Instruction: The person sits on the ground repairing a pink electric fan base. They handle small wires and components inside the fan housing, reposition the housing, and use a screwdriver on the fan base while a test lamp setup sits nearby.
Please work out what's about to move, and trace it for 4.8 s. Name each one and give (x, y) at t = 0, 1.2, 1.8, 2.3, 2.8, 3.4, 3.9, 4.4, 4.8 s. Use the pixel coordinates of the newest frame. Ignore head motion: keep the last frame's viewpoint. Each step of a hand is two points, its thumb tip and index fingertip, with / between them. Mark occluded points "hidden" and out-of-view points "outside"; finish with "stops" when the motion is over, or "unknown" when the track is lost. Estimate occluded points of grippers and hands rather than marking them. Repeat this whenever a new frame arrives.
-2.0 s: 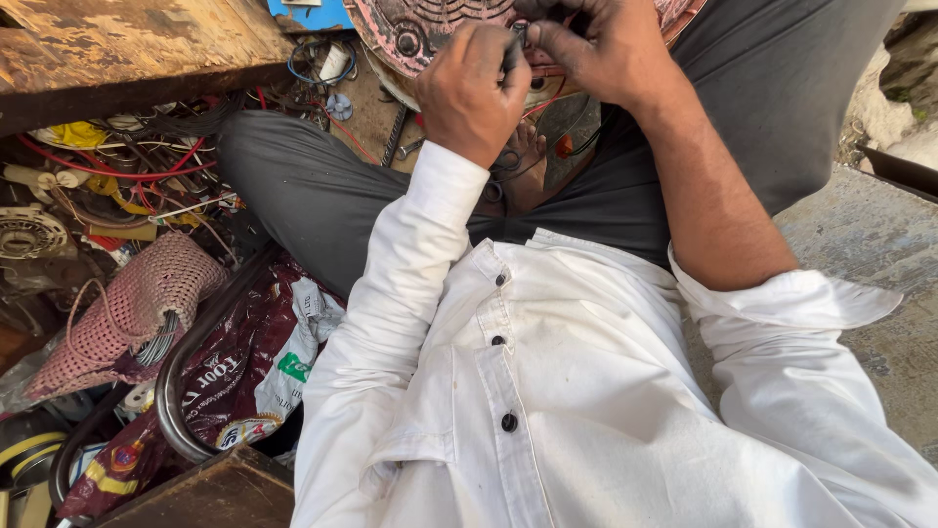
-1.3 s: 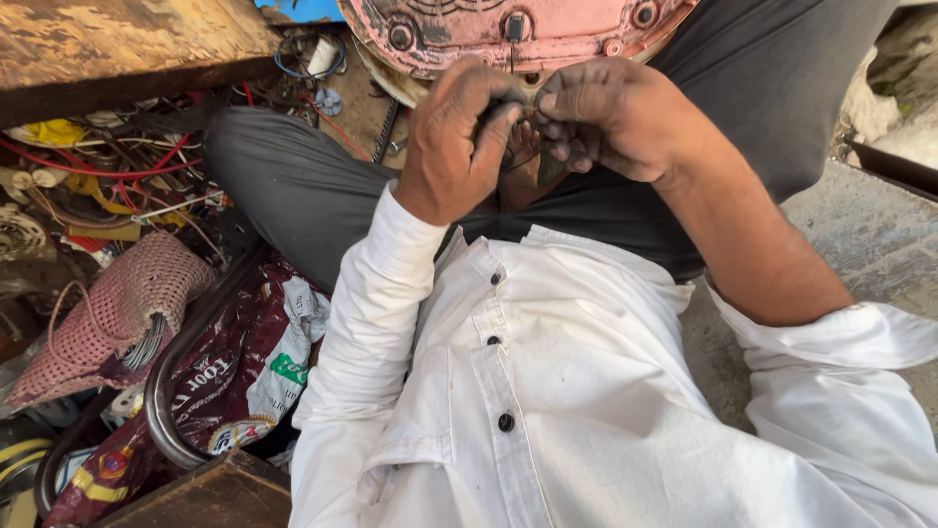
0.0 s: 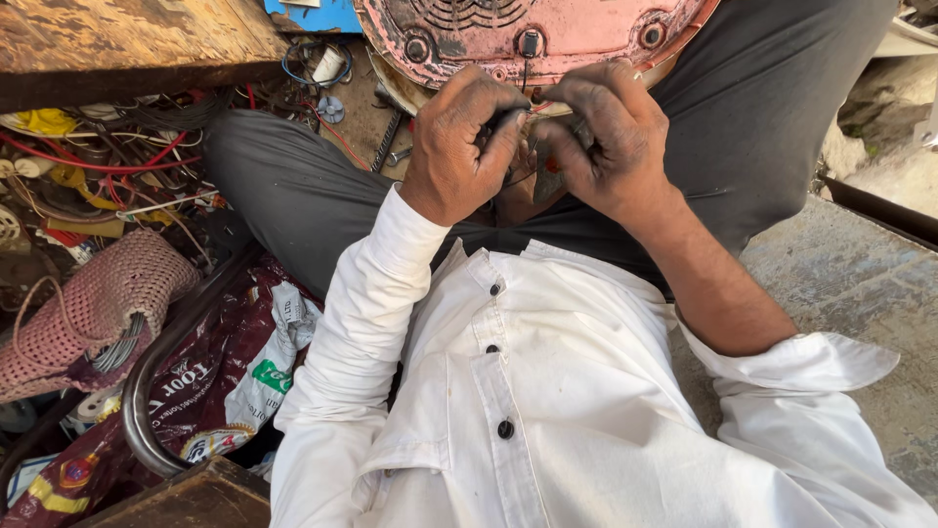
pink plastic fan base: (531, 25) (544, 21) (540, 23) (543, 24) (546, 21) (544, 20) (548, 17) outside outside
small black switch with wires: (529, 44) (556, 31) (552, 34) (551, 35) (551, 33) (548, 34) (551, 30) (564, 21) (564, 16)
left hand: (521, 115)/(520, 103) (551, 52)/(548, 53) (549, 46)/(542, 51) (550, 52)/(543, 57) (553, 49)/(542, 53) (551, 49)/(538, 52) (552, 46)/(540, 50) (556, 41)/(559, 22) outside
right hand: (539, 121)/(558, 95) (574, 34)/(579, 19) (570, 36)/(579, 32) (567, 34)/(574, 33) (571, 36)/(575, 33) (569, 36)/(572, 32) (575, 32)/(576, 35) (575, 30)/(583, 37) (604, 5)/(604, 31)

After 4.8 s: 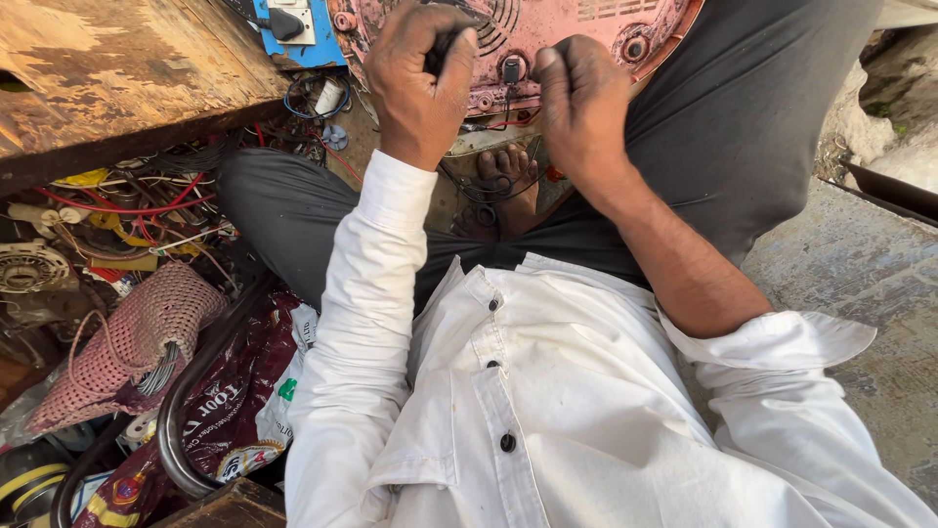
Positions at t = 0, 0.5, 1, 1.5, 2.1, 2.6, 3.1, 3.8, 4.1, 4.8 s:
left hand: (467, 31)/(463, 28) (495, 89)/(493, 71) (499, 128)/(493, 112) (456, 65)/(458, 48) (497, 47)/(501, 34) (487, 43)/(499, 32) (492, 46)/(501, 37) (488, 81)/(494, 59) (490, 96)/(487, 84) (501, 40)/(513, 29)
right hand: (548, 53)/(553, 75) (730, 9)/outside (525, 111)/(537, 112) (518, 83)/(522, 46) (520, 97)/(522, 62) (520, 86)/(520, 62) (514, 75)/(517, 60) (516, 81)/(518, 81) (510, 96)/(513, 92) (513, 88)/(523, 45)

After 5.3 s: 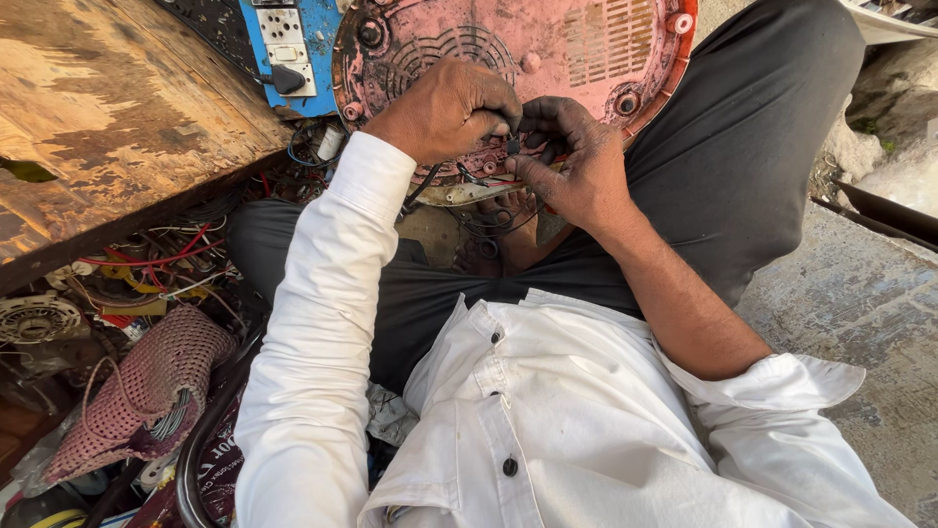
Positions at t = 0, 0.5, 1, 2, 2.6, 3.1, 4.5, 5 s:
small black switch with wires: (513, 145) (512, 146) (516, 146) (516, 170) (510, 178) (511, 147) (511, 136) (515, 145)
left hand: (502, 125)/(513, 118) (502, 126)/(510, 118) (506, 129)/(510, 119) (499, 182)/(503, 164) (497, 205)/(487, 203) (487, 128)/(490, 121) (501, 121)/(501, 110) (510, 177)/(507, 163)
right hand: (510, 163)/(526, 114) (507, 162)/(525, 105) (512, 160)/(530, 103) (524, 187)/(527, 173) (519, 198)/(527, 201) (505, 166)/(523, 139) (509, 146)/(527, 115) (530, 167)/(533, 171)

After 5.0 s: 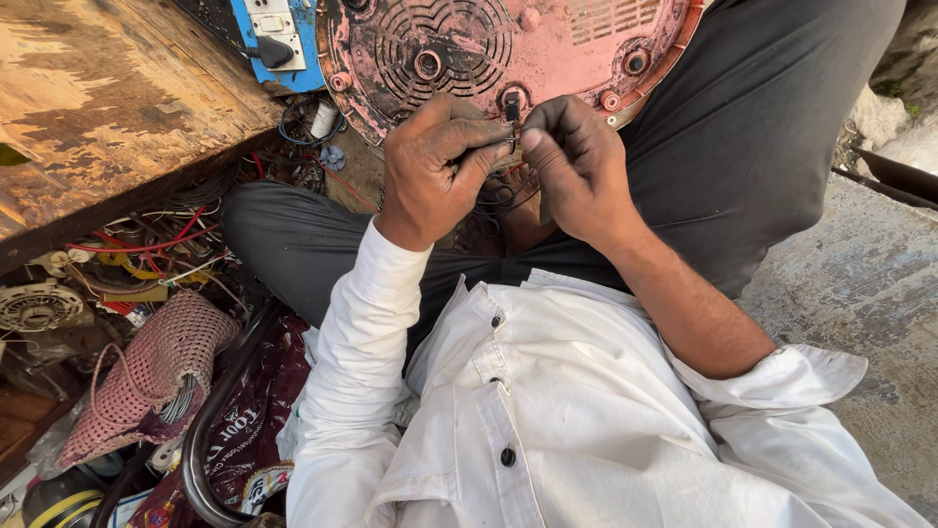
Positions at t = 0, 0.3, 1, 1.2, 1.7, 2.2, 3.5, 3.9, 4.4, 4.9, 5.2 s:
pink plastic fan base: (513, 37) (513, 37) (513, 37) (511, 67) (513, 66) (509, 69) (490, 83) (481, 82) stops
small black switch with wires: (511, 110) (510, 124) (516, 132) (516, 132) (532, 125) (525, 125) (490, 151) stops
left hand: (506, 145)/(502, 129) (493, 171)/(486, 163) (474, 182)/(462, 183) (504, 157)/(490, 160) (530, 148)/(512, 154) (519, 141)/(506, 146) (491, 165)/(479, 174) (485, 159)/(472, 170) (484, 157)/(471, 166) (481, 179)/(469, 166) (487, 162)/(476, 160)
right hand: (529, 134)/(532, 138) (550, 165)/(562, 130) (573, 140)/(576, 130) (568, 122)/(568, 103) (560, 131)/(569, 109) (554, 135)/(544, 105) (499, 166)/(492, 137) (504, 144)/(492, 131) (497, 145)/(485, 124) (498, 149)/(483, 124) (504, 136)/(481, 111)

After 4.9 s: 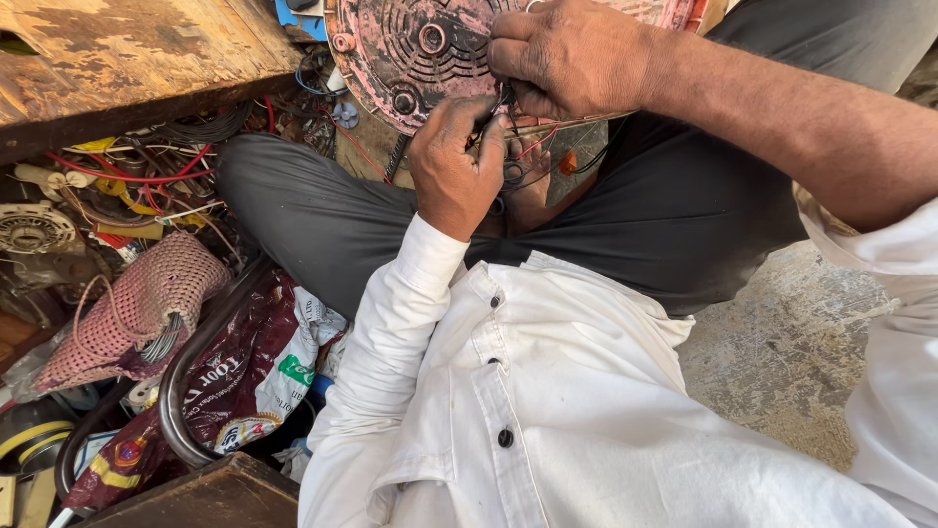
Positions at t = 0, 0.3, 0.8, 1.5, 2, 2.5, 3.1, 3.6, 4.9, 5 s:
pink plastic fan base: (507, 29) (512, 28) (518, 25) (475, 11) (476, 43) (479, 61) (480, 63) (481, 71) (497, 77) (498, 79)
small black switch with wires: (504, 94) (510, 90) (513, 95) (480, 96) (444, 99) (431, 104) (432, 105) (433, 105) (441, 110) (444, 112)
left hand: (500, 118)/(490, 101) (509, 102)/(498, 97) (506, 106)/(494, 101) (495, 123)/(455, 99) (448, 116)/(429, 96) (432, 128)/(407, 96) (414, 117)/(415, 99) (419, 118)/(422, 102) (437, 116)/(426, 118) (441, 117)/(428, 120)
right hand: (521, 93)/(509, 62) (529, 78)/(509, 46) (529, 83)/(515, 68) (502, 97)/(471, 69) (465, 103)/(449, 74) (468, 89)/(449, 68) (444, 99)/(424, 66) (445, 108)/(427, 80) (465, 101)/(446, 75) (464, 105)/(448, 75)

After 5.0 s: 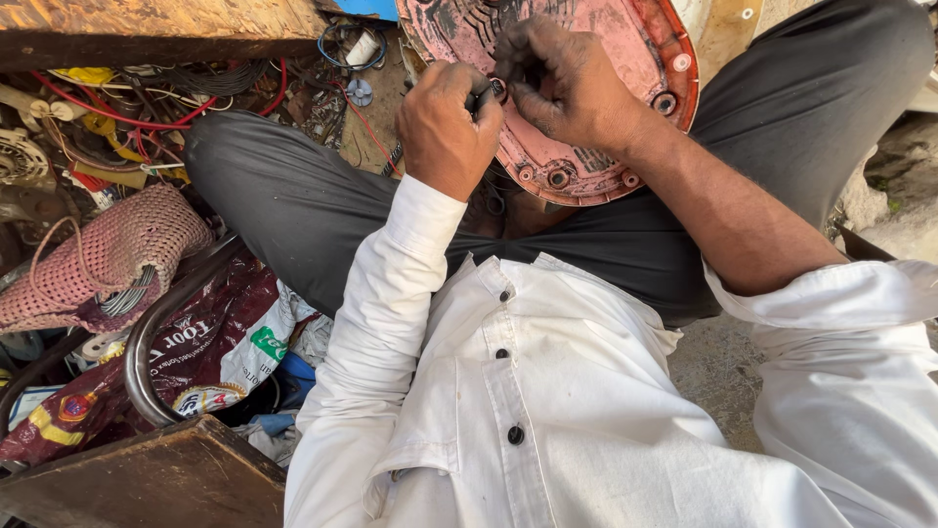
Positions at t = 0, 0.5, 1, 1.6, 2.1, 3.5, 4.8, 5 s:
pink plastic fan base: (554, 65) (565, 54) (555, 58) (559, 57) (559, 69) (543, 78) (560, 84) (558, 84)
left hand: (490, 94)/(478, 94) (500, 89)/(491, 83) (494, 88)/(489, 87) (488, 105)/(480, 94) (491, 108)/(483, 97) (483, 97)/(471, 100) (481, 118)/(473, 113) (476, 111)/(467, 110)
right hand: (514, 85)/(506, 53) (514, 89)/(511, 50) (508, 86)/(509, 58) (507, 89)/(502, 63) (509, 96)/(501, 70) (502, 94)/(501, 78) (515, 91)/(518, 80) (513, 86)/(519, 82)

